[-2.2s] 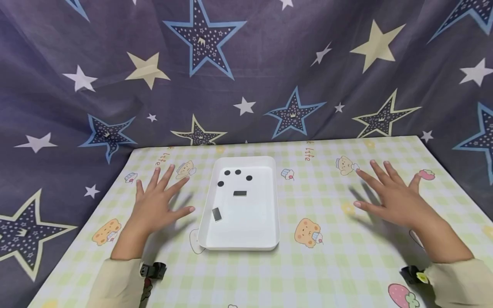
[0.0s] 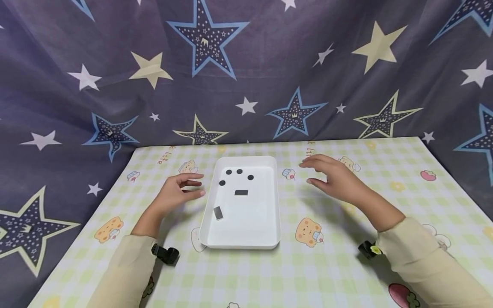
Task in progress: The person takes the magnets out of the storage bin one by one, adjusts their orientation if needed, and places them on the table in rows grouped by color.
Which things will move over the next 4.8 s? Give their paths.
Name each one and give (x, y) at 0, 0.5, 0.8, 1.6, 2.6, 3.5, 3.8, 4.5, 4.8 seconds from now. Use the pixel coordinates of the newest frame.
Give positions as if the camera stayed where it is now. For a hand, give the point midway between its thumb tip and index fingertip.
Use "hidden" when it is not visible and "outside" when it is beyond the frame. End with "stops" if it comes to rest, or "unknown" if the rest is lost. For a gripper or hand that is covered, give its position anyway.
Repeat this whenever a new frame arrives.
right hand: (298, 173) (282, 173) (273, 171) (255, 170) (237, 177) (234, 188) (233, 192) stops

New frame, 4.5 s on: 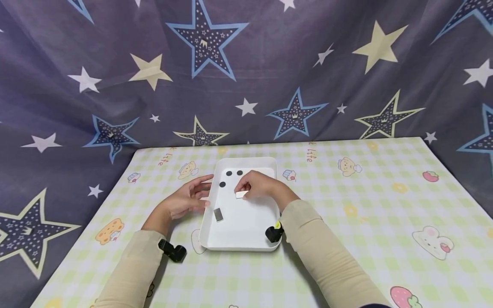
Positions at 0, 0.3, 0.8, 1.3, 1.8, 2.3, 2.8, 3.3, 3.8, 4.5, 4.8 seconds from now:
dark rectangular magnet: (242, 194) (241, 194) (239, 193) (239, 188) (250, 183) (255, 181) (265, 179) (277, 180) (290, 181) (305, 184) (311, 186)
right hand: (234, 195) (235, 195) (234, 192) (233, 186) (243, 182) (249, 179) (258, 176) (270, 176) (282, 178) (299, 181) (304, 184)

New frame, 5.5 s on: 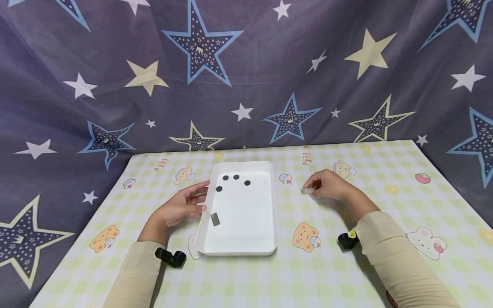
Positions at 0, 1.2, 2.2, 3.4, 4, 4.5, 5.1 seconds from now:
right hand: (301, 193) (295, 181) (263, 173) (236, 178) (222, 185) (218, 191) (216, 204)

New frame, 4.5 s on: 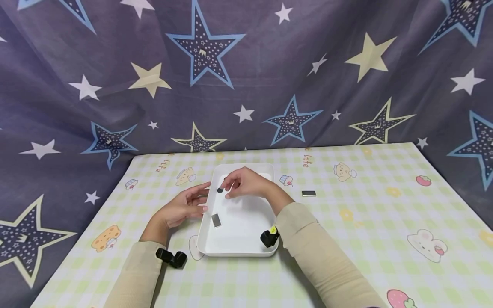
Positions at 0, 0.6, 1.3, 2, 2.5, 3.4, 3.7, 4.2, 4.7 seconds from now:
dark rectangular magnet: (216, 220) (216, 220) (216, 220) (216, 221) (217, 220) (221, 216) (225, 215) (232, 208) (235, 201)
right hand: (219, 192) (217, 205) (212, 214) (212, 217) (212, 217) (217, 215) (218, 210) (226, 203) (227, 197)

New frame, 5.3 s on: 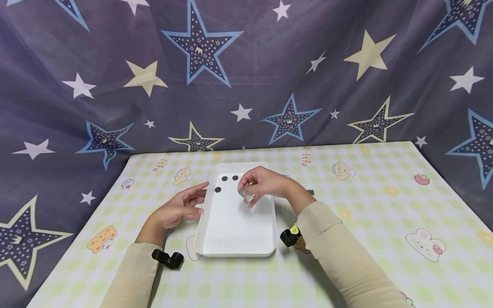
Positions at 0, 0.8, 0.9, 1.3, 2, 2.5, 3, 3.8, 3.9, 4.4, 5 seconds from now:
dark rectangular magnet: (243, 193) (252, 186) (254, 186) (264, 185) (279, 184) (295, 185) (315, 184) (329, 184) (331, 184) (335, 184) (337, 192)
right hand: (236, 191) (245, 186) (247, 186) (256, 184) (272, 181) (290, 182) (309, 181) (323, 182) (324, 182) (328, 181) (332, 188)

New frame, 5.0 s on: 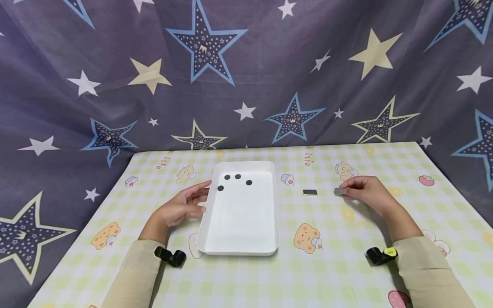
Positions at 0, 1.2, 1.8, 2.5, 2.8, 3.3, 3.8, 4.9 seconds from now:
right hand: (335, 188) (336, 191) (337, 184) (325, 180) (318, 181) (304, 179) (288, 177) (257, 177)

